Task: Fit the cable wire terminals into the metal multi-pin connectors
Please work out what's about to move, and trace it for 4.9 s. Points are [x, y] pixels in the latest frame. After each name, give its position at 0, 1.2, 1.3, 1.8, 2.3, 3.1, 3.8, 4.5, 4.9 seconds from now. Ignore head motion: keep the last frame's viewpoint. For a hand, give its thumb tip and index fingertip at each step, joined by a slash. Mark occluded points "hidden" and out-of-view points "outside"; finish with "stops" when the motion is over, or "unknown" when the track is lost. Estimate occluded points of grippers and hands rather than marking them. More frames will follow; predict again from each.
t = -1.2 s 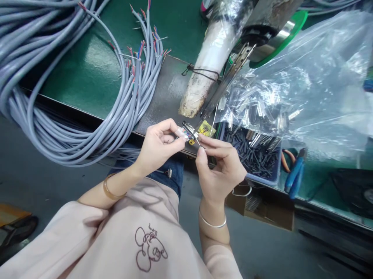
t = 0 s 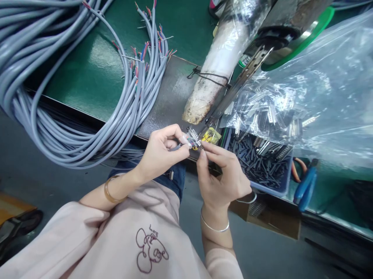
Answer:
grey cable with metal connector: [193, 139] [194, 135] [193, 137] [193, 145] [191, 158] [187, 171] [190, 162] [197, 166] [196, 161]
left hand: [191, 150]/[181, 147] [192, 145]/[181, 143] [191, 147]/[180, 145] [187, 154]/[181, 155] [182, 165]/[185, 162] [179, 183]/[178, 177] [169, 180]/[171, 179] [169, 179]/[172, 182] [169, 174]/[171, 177]
right hand: [197, 151]/[198, 155] [199, 150]/[200, 155] [197, 152]/[199, 157] [195, 158]/[196, 162] [195, 168]/[197, 171] [191, 176]/[195, 181] [189, 172]/[190, 180] [249, 226]/[253, 225] [231, 193]/[244, 188]

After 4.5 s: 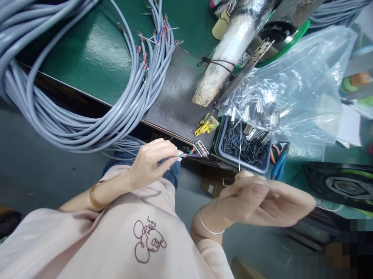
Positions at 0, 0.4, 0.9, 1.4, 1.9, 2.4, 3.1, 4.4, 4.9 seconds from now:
grey cable with metal connector: [198, 150] [197, 147] [186, 164] [177, 161] [177, 161] [177, 161] [177, 161] hidden hidden
grey cable with coloured wire ends: hidden hidden hidden [142, 65] hidden [163, 145] [180, 142] [189, 145] [191, 148]
metal multi-pin connector: hidden hidden hidden hidden [255, 134] [260, 135] [205, 144] [223, 147] [209, 139]
left hand: [179, 157]/[181, 161] [178, 154]/[179, 157] [179, 162]/[179, 163] [144, 80]/[144, 79] unknown
right hand: [254, 180]/[257, 180] [236, 162]/[247, 156] [240, 159]/[247, 162] [233, 178]/[230, 172] [258, 135]/[261, 141] [260, 137]/[265, 142] [226, 149]/[230, 154] [233, 149]/[236, 160] [207, 148]/[205, 146]

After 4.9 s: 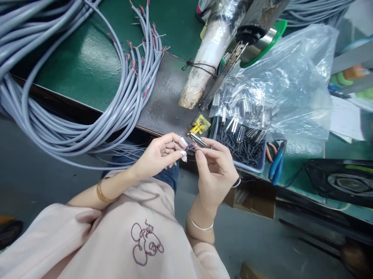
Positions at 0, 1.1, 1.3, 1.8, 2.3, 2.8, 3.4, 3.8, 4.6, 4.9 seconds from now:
grey cable with coloured wire ends: [181, 150] [181, 151] [180, 149] [175, 137] [176, 130] [177, 128] [175, 128] [174, 132] [176, 140] [176, 143]
metal multi-pin connector: [198, 141] [193, 140] [198, 140] [191, 135] [195, 127] [196, 126] [194, 126] [192, 128] [191, 144] [192, 147]
left hand: [192, 154]/[184, 148] [191, 158]/[184, 149] [194, 155]/[185, 151] [191, 140]/[180, 137] [191, 129]/[182, 130] [192, 127]/[182, 128] [190, 126]/[181, 128] [188, 131]/[180, 132] [188, 145]/[181, 139] [187, 148]/[186, 143]
right hand: [197, 150]/[194, 148] [191, 152]/[192, 154] [191, 153]/[191, 153] [197, 146]/[195, 148] [195, 139]/[197, 143] [193, 135]/[195, 140] [193, 135]/[194, 137] [190, 139]/[192, 143] [189, 150]/[191, 153] [190, 152]/[191, 157]

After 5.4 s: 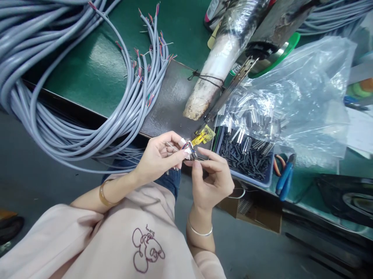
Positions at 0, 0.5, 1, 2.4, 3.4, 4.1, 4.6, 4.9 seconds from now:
grey cable with coloured wire ends: [180, 151] [179, 143] [179, 141] [180, 160] [178, 163] [181, 157] [177, 158] [180, 160]
metal multi-pin connector: [193, 151] [196, 140] [196, 135] [195, 153] [194, 159] [192, 156] [189, 151] [193, 152]
left hand: [198, 157]/[182, 150] [195, 141]/[185, 141] [193, 136]/[184, 139] [193, 166]/[189, 158] [188, 164]/[185, 162] [192, 163]/[193, 154] [190, 159]/[185, 157] [194, 161]/[185, 158]
right hand: [193, 159]/[194, 162] [194, 148]/[196, 154] [194, 144]/[195, 151] [200, 154]/[197, 158] [198, 161]/[197, 156] [194, 157]/[195, 151] [244, 181]/[252, 177] [196, 160]/[199, 163]

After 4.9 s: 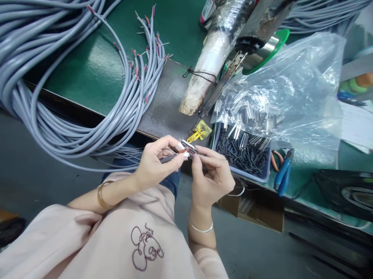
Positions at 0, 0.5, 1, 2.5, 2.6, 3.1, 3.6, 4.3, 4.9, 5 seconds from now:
grey cable with coloured wire ends: [176, 155] [177, 139] [176, 136] [174, 152] [173, 151] [172, 151] [173, 152] [173, 151] [175, 140] [176, 137]
metal multi-pin connector: [189, 147] [192, 132] [193, 128] [188, 150] [186, 150] [186, 150] [187, 150] [187, 147] [190, 130] [191, 130]
left hand: [190, 155]/[181, 153] [190, 135]/[181, 136] [188, 132]/[182, 133] [188, 157]/[178, 151] [187, 155]/[177, 150] [181, 153]/[176, 148] [184, 153]/[176, 149] [186, 153]/[176, 148] [186, 138]/[180, 140] [187, 136]/[181, 138]
right hand: [193, 155]/[194, 159] [193, 145]/[195, 149] [194, 138]/[194, 144] [188, 157]/[185, 147] [188, 157]/[184, 146] [185, 161]/[185, 145] [187, 158]/[185, 145] [206, 163]/[212, 162] [193, 146]/[194, 152] [194, 144]/[195, 149]

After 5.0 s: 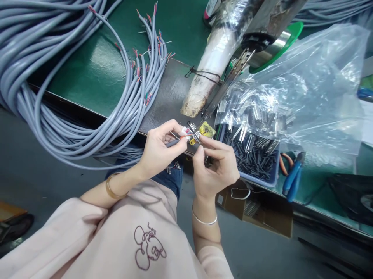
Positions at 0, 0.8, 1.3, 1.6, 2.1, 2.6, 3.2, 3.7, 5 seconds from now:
grey cable with coloured wire ends: [177, 139] [179, 138] [177, 137] [178, 136] [179, 136] [177, 146] [174, 148] [174, 149] [178, 134]
metal multi-pin connector: [194, 133] [192, 135] [192, 132] [194, 130] [195, 130] [194, 142] [188, 144] [186, 143] [193, 128]
left hand: [189, 139]/[183, 141] [191, 141]/[183, 139] [190, 139]/[184, 142] [190, 136]/[183, 139] [189, 136]/[184, 139] [178, 154]/[182, 143] [173, 158]/[173, 154] [184, 154]/[174, 152] [189, 137]/[184, 138]
right hand: [197, 146]/[197, 153] [197, 147]/[197, 154] [195, 144]/[196, 150] [196, 142]/[197, 148] [194, 142]/[195, 149] [222, 154]/[228, 153] [192, 153]/[193, 160] [192, 153]/[193, 157] [195, 139]/[196, 145]

